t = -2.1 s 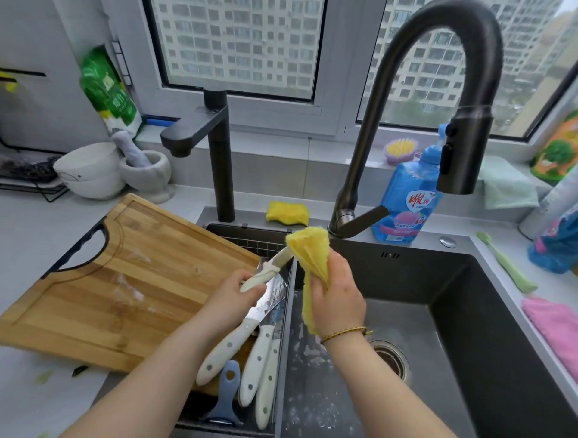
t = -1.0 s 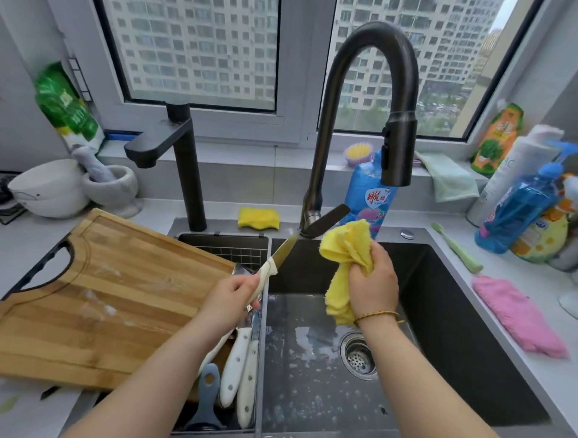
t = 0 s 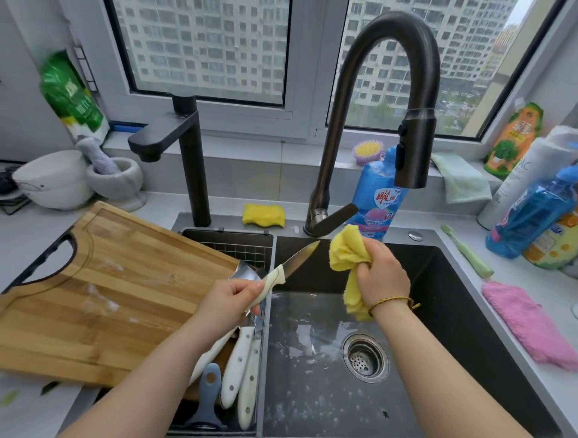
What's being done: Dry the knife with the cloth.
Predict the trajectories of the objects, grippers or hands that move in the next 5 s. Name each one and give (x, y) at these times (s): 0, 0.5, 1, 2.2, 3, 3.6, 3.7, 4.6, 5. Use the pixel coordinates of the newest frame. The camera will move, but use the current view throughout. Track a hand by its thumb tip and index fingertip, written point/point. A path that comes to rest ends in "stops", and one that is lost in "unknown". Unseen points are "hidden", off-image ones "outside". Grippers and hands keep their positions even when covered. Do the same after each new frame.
yellow cloth: (350, 264) (250, 290) (159, 304) hidden hidden hidden hidden outside outside
small paring knife: (279, 274) (221, 288) (79, 313) hidden hidden hidden hidden hidden hidden
left hand: (263, 280)/(269, 300) (236, 285)/(239, 289) (128, 303)/(124, 290) unknown
right hand: (359, 245)/(359, 229) (238, 315)/(239, 246) (152, 304)/(152, 261) unknown

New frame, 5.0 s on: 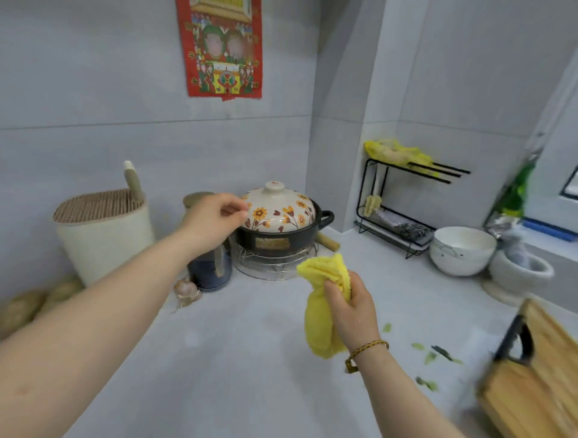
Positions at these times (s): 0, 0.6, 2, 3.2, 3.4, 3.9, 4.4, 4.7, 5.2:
yellow cloth: (322, 303) outside outside outside outside outside outside outside outside
left hand: (246, 209)/(250, 206) outside outside outside outside outside outside outside outside
right hand: (323, 277)/(324, 277) outside outside outside outside outside outside outside outside

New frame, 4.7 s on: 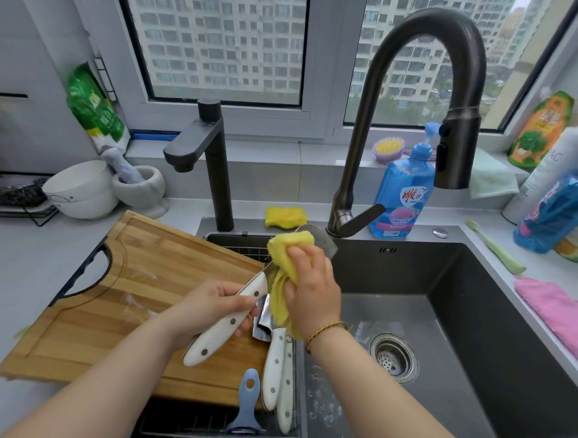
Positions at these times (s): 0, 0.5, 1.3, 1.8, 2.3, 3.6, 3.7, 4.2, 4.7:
yellow cloth: (284, 275) (301, 269) (273, 274) (273, 327) (148, 346) hidden hidden hidden hidden
white-handled small cleaver: (260, 284) (256, 282) (259, 288) (213, 311) (61, 340) hidden hidden hidden hidden
left hand: (256, 302)/(257, 316) (257, 301)/(256, 314) (262, 303)/(265, 306) (201, 331)/(212, 321) (32, 377)/(43, 359) unknown
right hand: (281, 289)/(283, 250) (308, 256)/(300, 229) (272, 284)/(263, 252) (238, 288)/(236, 265) (115, 312)/(100, 291) unknown

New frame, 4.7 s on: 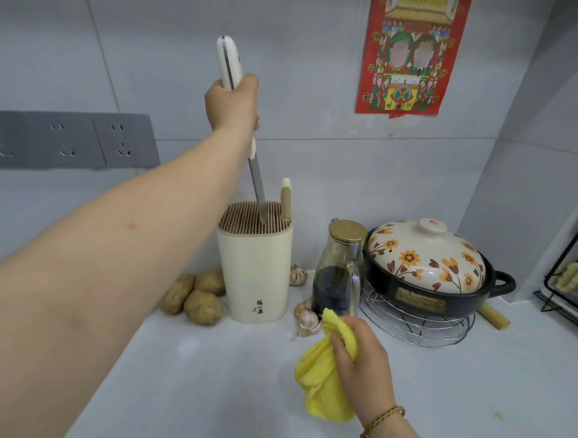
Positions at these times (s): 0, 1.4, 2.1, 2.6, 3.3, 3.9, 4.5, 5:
yellow cloth: (323, 368) (333, 367) (334, 368) (341, 366) hidden hidden hidden hidden
white-handled small cleaver: (250, 147) (263, 158) (268, 206) (267, 204) hidden hidden hidden hidden
left hand: (249, 84)/(245, 91) (266, 106)/(265, 110) (273, 173)/(273, 178) (266, 172)/(243, 172) outside unknown
right hand: (327, 333)/(329, 326) (337, 339)/(337, 325) (337, 343)/(332, 321) (345, 329)/(347, 326) unknown

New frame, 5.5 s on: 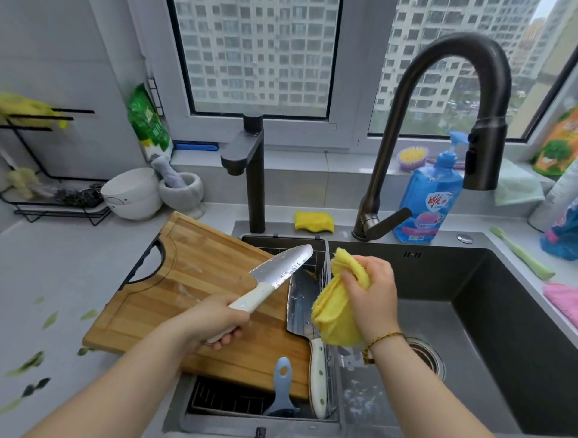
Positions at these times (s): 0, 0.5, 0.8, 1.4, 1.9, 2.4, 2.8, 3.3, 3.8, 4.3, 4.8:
yellow cloth: (338, 302) (300, 282) (338, 267) (305, 298) (315, 288) (340, 268) (309, 316) (316, 273) (373, 276) (309, 276) (284, 295)
white-handled santoku knife: (263, 290) (278, 295) (278, 296) (288, 273) (283, 276) (286, 274) (276, 260) (283, 270) (280, 268) (279, 288) (268, 288)
left hand: (247, 322)/(255, 316) (251, 337)/(264, 316) (254, 339)/(263, 314) (267, 304)/(276, 291) (280, 311)/(273, 314) (282, 300)/(282, 309) (261, 277)/(275, 295) (263, 291)/(280, 309) (259, 295)/(264, 292) (267, 307)/(265, 277) (258, 303)/(253, 278)
right hand: (343, 266)/(345, 253) (290, 263)/(288, 257) (344, 235)/(342, 225) (312, 265)/(318, 248) (320, 269)/(309, 241) (343, 244)/(334, 214) (315, 294)/(294, 276) (325, 260)/(315, 232) (388, 244)/(388, 224) (316, 307)/(305, 274) (280, 314)/(273, 280)

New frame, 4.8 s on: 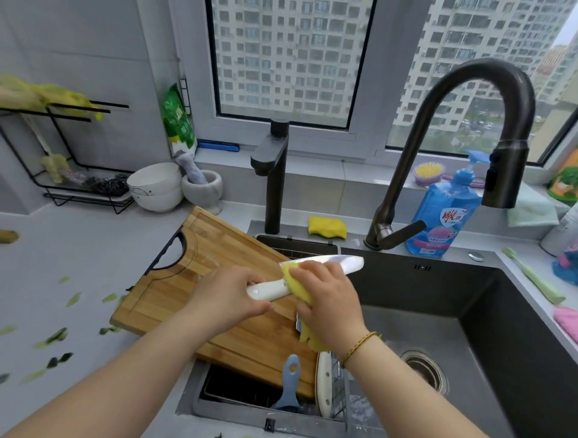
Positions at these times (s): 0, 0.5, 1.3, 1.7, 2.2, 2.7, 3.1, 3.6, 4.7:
yellow cloth: (299, 294) (237, 255) outside outside outside outside outside outside outside
white-handled santoku knife: (283, 286) (211, 257) outside hidden hidden hidden hidden hidden hidden
left hand: (276, 298)/(271, 274) (203, 269)/(205, 239) outside unknown
right hand: (293, 311)/(290, 278) (231, 276)/(233, 248) outside unknown

